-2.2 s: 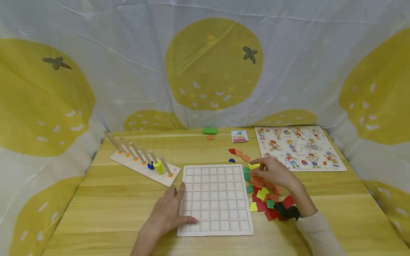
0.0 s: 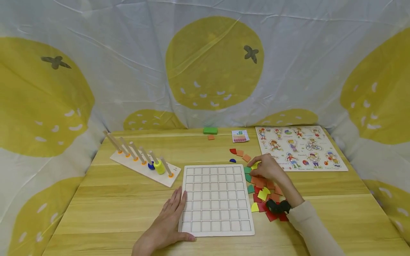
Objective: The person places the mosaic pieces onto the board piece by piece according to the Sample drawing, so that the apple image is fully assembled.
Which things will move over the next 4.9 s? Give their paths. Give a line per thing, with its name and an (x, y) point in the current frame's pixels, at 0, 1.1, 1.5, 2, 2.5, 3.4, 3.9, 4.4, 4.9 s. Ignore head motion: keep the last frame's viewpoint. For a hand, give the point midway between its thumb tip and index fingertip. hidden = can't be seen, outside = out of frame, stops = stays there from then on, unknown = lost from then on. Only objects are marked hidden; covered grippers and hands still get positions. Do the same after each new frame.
green square tile: (247, 170) (241, 166) (228, 169) (223, 169) stops
right hand: (245, 171) (238, 168) (224, 170) (219, 171) (219, 171) (237, 165) (245, 172) (244, 179) (247, 177)

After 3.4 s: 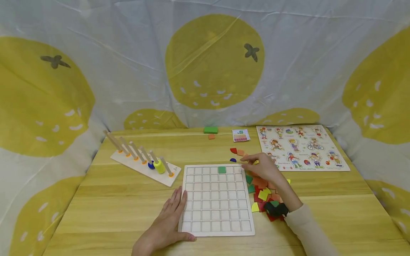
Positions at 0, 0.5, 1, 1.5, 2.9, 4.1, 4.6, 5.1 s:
green quarter-circle tile: (249, 179) (249, 179) (249, 178) (251, 175) (250, 177) (222, 167) (216, 169) (214, 169)
right hand: (237, 165) (245, 172) (245, 179) (248, 177) (249, 178) (220, 169) (213, 170) (210, 171)

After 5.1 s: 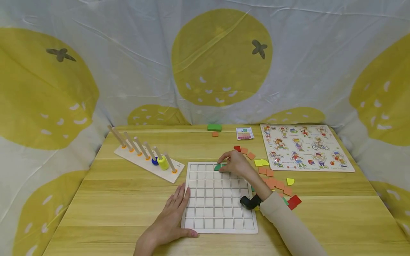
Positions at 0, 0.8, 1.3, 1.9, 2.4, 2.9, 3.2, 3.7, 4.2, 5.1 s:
green square tile: (284, 201) (284, 201) (284, 201) (284, 201) (284, 201) (280, 198) (278, 197) (268, 184) (224, 175) (217, 174)
right hand: (214, 169) (235, 166) (252, 166) (258, 177) (273, 193) (277, 199) (275, 198) (266, 186) (222, 177) (214, 176)

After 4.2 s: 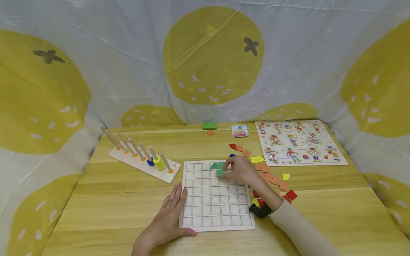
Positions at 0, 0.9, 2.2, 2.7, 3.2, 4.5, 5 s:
green quarter-circle tile: hidden hidden (251, 180) (252, 176) (250, 175) (224, 173) (223, 173)
right hand: (219, 176) (211, 175) (247, 181) (250, 178) (248, 176) (219, 175) (218, 173)

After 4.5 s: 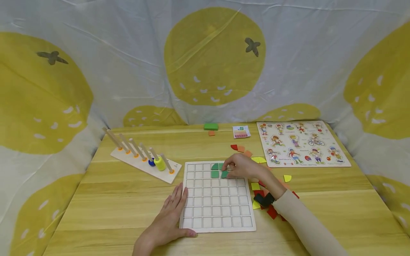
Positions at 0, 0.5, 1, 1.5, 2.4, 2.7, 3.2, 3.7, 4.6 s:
yellow quarter-circle tile: (263, 160) (263, 160) (263, 160) (263, 160) (263, 160) (262, 161) (262, 163) (262, 164) (258, 169)
right hand: (220, 175) (219, 174) (218, 175) (218, 174) (255, 160) (255, 163) (257, 164) (260, 165) (255, 172)

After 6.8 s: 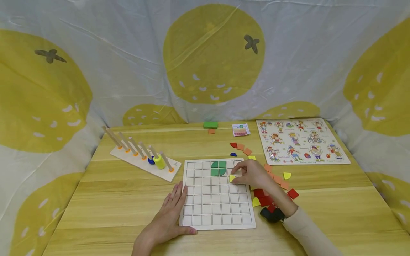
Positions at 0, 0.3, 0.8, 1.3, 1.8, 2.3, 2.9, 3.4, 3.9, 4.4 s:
yellow square tile: (252, 158) (252, 158) (252, 158) (252, 158) (252, 159) (250, 162) (235, 171) (224, 180) stops
right hand: (228, 179) (227, 180) (226, 181) (247, 163) (252, 163) (249, 164) (234, 173) (221, 181) (225, 178) (251, 172)

